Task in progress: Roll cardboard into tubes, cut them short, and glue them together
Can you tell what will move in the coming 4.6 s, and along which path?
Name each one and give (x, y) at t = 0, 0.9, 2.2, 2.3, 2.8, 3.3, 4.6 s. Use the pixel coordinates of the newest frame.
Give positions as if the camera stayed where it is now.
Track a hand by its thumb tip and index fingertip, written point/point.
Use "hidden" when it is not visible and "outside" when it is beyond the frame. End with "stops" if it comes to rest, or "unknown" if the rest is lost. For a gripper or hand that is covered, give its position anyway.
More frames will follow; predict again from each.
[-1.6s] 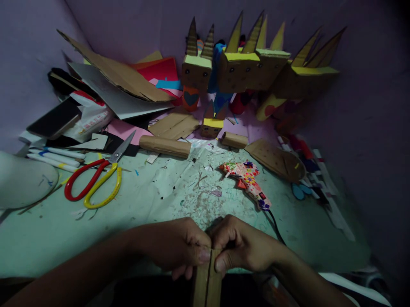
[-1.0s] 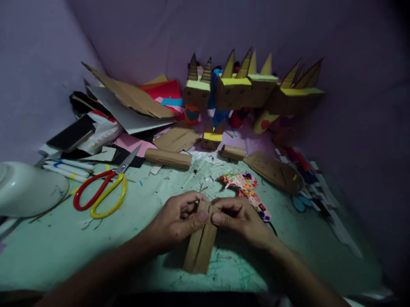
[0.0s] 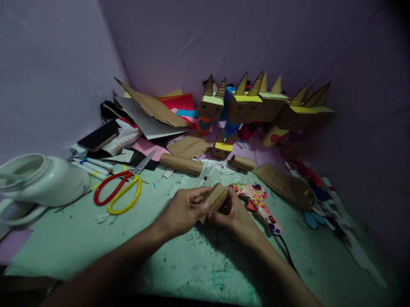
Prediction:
long cardboard tube with green lining: (212, 203) (210, 193) (212, 198) (212, 198) (211, 199) (211, 191) (227, 193)
left hand: (213, 206)/(215, 188) (212, 196)/(205, 178) (212, 206)/(214, 185) (212, 206)/(214, 185) (213, 204)/(212, 185) (209, 205)/(209, 180) (211, 204)/(205, 191)
right hand: (208, 215)/(217, 195) (208, 209)/(209, 187) (207, 213)/(204, 204) (207, 213)/(204, 204) (209, 213)/(204, 199) (218, 204)/(219, 189) (244, 199)/(248, 186)

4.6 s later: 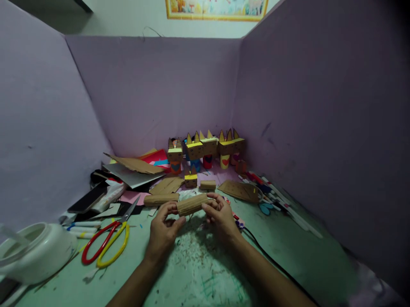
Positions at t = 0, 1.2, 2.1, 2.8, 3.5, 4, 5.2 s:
long cardboard tube with green lining: (193, 205) (191, 214) (190, 220) (186, 220) (188, 214) (188, 222) (190, 230)
left hand: (184, 216)/(180, 209) (192, 222)/(189, 218) (190, 227)/(189, 226) (191, 226)/(190, 219) (189, 220)/(187, 225) (181, 215)/(182, 206) (193, 224)/(192, 209)
right hand: (202, 203)/(208, 197) (195, 219)/(192, 213) (189, 229)/(188, 213) (191, 226)/(186, 215) (198, 216)/(200, 218) (197, 221)/(203, 222) (193, 225)/(188, 216)

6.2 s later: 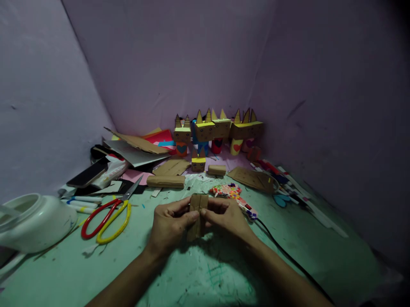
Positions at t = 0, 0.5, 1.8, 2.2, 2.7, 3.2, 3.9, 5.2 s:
long cardboard tube with green lining: (198, 216) (202, 206) (199, 203) (197, 195) (206, 192) (202, 202) (198, 201) (201, 212)
left hand: (202, 213)/(202, 197) (202, 205)/(204, 195) (201, 203)/(202, 194) (196, 207)/(194, 191) (192, 206)/(184, 190) (197, 209)/(198, 202) (189, 201)/(187, 205) (202, 224)/(211, 208)
right hand: (197, 213)/(191, 205) (202, 202)/(197, 197) (203, 204)/(204, 200) (212, 197)/(215, 185) (219, 193)/(217, 194) (204, 208)/(201, 204) (206, 205)/(211, 211) (197, 220)/(199, 195)

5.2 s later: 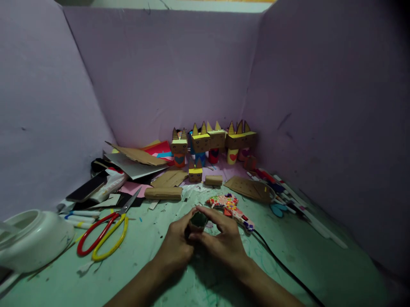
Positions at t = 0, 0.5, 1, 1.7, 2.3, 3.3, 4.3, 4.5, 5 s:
long cardboard tube with green lining: (197, 225) (191, 222) (179, 213) (185, 226) (186, 226) (189, 225) (184, 223) (183, 222) (180, 220)
short rolled cardboard tube: (213, 181) (213, 181) (209, 174) (205, 231) (205, 231) (204, 231) (201, 231) (199, 230) (193, 232)
left hand: (198, 237)/(207, 220) (201, 233)/(199, 217) (186, 226)/(185, 214) (193, 244)/(194, 233) (196, 243)/(195, 235) (199, 233)/(198, 220) (198, 241)/(203, 222) (198, 254)/(206, 224) (200, 251)/(197, 218)
right hand: (193, 233)/(195, 207) (206, 205)/(207, 185) (202, 178)/(202, 171) (198, 246)/(196, 223) (201, 244)/(194, 221) (203, 220)/(196, 221) (197, 234)/(195, 217) (193, 240)/(195, 214) (192, 262)/(200, 211)

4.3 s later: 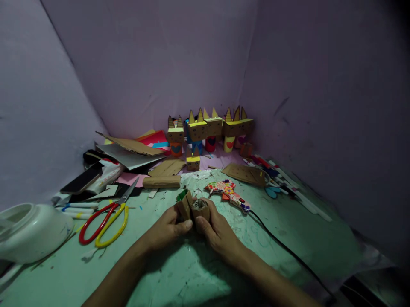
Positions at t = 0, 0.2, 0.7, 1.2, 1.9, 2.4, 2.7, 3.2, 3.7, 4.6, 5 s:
long cardboard tube with green lining: (184, 207) (183, 207) (180, 205) (182, 206) (173, 197) (166, 197) (168, 196) (169, 199) (170, 195) (187, 207) (182, 205)
short rolled cardboard tube: (201, 214) (199, 214) (192, 216) (192, 219) (185, 209) (177, 200) (179, 204) (176, 204) (178, 206) (198, 223) (192, 220)
left hand: (199, 222)/(203, 206) (199, 234)/(205, 208) (201, 232)/(197, 202) (200, 233)/(199, 204) (187, 216)/(188, 197) (174, 202)/(179, 192) (178, 205)/(179, 193) (183, 208)/(182, 196) (193, 213)/(189, 202) (207, 240)/(197, 189) (203, 232)/(196, 191)
right hand: (197, 217)/(194, 202) (193, 223)/(195, 199) (193, 242)/(199, 196) (198, 251)/(199, 195) (196, 237)/(193, 192) (199, 208)/(199, 196) (178, 227)/(176, 193) (181, 219)/(178, 191) (186, 231)/(190, 194) (226, 222)/(216, 194) (244, 184)/(239, 177)

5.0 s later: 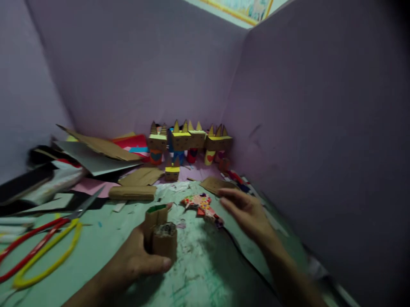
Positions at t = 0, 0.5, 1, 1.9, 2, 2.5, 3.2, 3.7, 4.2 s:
long cardboard tube with green lining: (155, 223) (158, 222) (159, 221) (148, 210) (145, 208) (148, 210) (154, 218) (162, 227) (161, 227)
short rolled cardboard tube: (165, 243) (167, 239) (167, 239) (156, 225) (153, 217) (155, 216) (163, 238) (170, 242) (169, 243)
black pen: hidden hidden hidden (217, 214) (208, 218) (183, 230) (219, 206) (221, 236) (217, 235)
left hand: (175, 257)/(174, 206) (173, 250)/(170, 205) (173, 255)/(172, 209) (160, 234)/(165, 205) (155, 223)/(161, 204) (155, 216)/(160, 209) (167, 254)/(171, 218) (178, 260)/(179, 233) (177, 260)/(179, 234)
right hand: (222, 201)/(218, 193) (248, 197)/(249, 193) (252, 198)/(255, 196) (200, 207)/(193, 197) (188, 216)/(188, 202) (168, 228)/(165, 219) (206, 202)/(196, 195) (190, 229)/(184, 232) (188, 227)/(183, 231)

